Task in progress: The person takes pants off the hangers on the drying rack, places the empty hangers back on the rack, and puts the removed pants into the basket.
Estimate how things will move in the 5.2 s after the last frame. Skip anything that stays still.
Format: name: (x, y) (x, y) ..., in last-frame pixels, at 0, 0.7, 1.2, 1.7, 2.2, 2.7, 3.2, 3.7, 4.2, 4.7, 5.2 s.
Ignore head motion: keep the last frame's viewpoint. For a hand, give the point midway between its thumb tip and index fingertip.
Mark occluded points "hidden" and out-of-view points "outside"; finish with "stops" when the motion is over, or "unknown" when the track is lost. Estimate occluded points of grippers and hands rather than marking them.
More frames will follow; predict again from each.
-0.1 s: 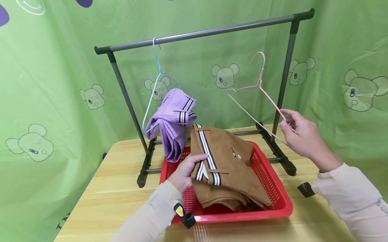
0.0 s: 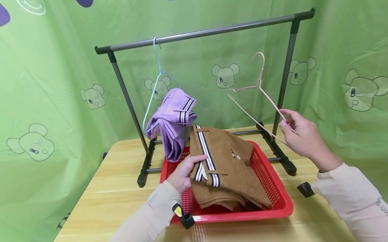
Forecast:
brown pants: (227, 169) (223, 172) (219, 174) (217, 176) (216, 177) (218, 180) stops
pink hanger: (259, 101) (260, 102) (260, 102) (260, 103) (260, 103) (260, 104) (256, 106) (252, 104) (251, 97) (250, 92) (251, 89)
left hand: (218, 154) (213, 162) (208, 164) (200, 161) (192, 155) (204, 148) (229, 162) (228, 167) (225, 170) (223, 172) (217, 165)
right hand: (289, 116) (289, 117) (289, 117) (289, 118) (288, 118) (288, 118) (285, 121) (283, 118) (283, 113) (283, 108) (283, 104)

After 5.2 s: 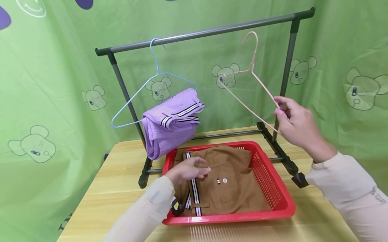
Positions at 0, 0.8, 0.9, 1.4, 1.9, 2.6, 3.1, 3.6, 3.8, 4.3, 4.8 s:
pink hanger: (251, 89) (249, 85) (249, 84) (249, 78) (248, 72) (247, 75) (248, 80) stops
left hand: (218, 166) (199, 156) (194, 154) (178, 158) (176, 170) (180, 178) (180, 178) (180, 178) (179, 178) stops
right hand: (284, 104) (283, 101) (283, 100) (283, 94) (281, 85) (277, 85) (275, 89) (287, 103) (293, 109) (297, 132) (293, 147)

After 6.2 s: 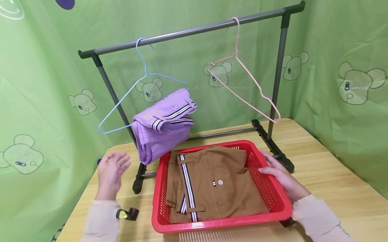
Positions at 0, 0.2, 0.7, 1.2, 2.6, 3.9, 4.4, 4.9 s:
left hand: (131, 151) (117, 134) (123, 112) (135, 114) (129, 109) stops

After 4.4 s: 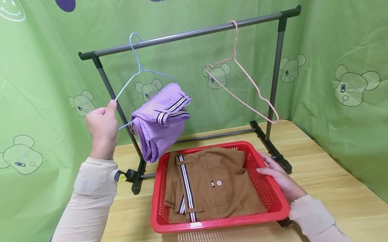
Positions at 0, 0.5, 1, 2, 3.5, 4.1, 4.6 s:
blue hanger: (141, 90) (145, 89) (144, 88) (148, 86) (150, 95) stops
purple pants: (159, 121) (163, 121) (163, 120) (169, 120) (170, 127) stops
left hand: (126, 108) (128, 108) (127, 108) (125, 110) (125, 120) stops
right hand: (264, 159) (264, 160) (264, 159) (264, 159) (272, 149) (279, 140) (261, 142)

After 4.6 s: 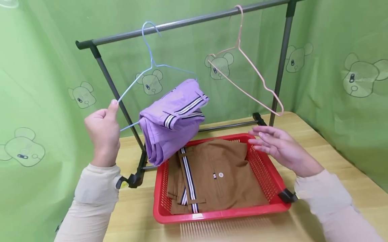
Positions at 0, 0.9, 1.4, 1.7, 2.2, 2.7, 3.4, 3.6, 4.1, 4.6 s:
blue hanger: (152, 87) (153, 86) (152, 86) (153, 85) (155, 85) (156, 84) (160, 87) (163, 88) stops
purple pants: (172, 120) (172, 120) (172, 120) (172, 120) (173, 120) (173, 120) (176, 121) (177, 122) stops
left hand: (128, 113) (127, 110) (126, 111) (126, 110) (127, 110) (129, 110) (134, 113) (136, 113) stops
right hand: (265, 135) (233, 125) (218, 127) (213, 130) (204, 131) (205, 123) (199, 111) stops

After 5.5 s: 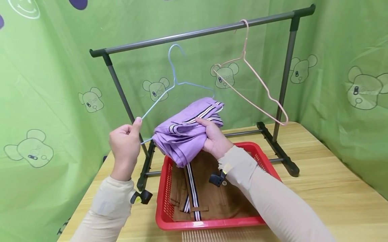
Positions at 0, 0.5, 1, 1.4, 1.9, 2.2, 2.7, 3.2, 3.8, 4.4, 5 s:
blue hanger: (175, 103) (180, 105) (181, 107) (181, 107) (181, 107) (179, 106) (177, 105) (176, 106) (175, 108) (168, 114) (164, 114)
purple pants: (186, 130) (188, 132) (188, 133) (189, 133) (188, 132) (187, 130) (188, 129) (191, 129) (194, 128) (198, 130) (194, 138)
left hand: (150, 128) (157, 131) (161, 135) (160, 137) (161, 137) (160, 137) (159, 136) (159, 137) (158, 137) (154, 137) (149, 137)
right hand: (203, 119) (205, 120) (206, 121) (206, 120) (206, 118) (206, 115) (208, 114) (212, 114) (217, 112) (220, 113) (214, 121)

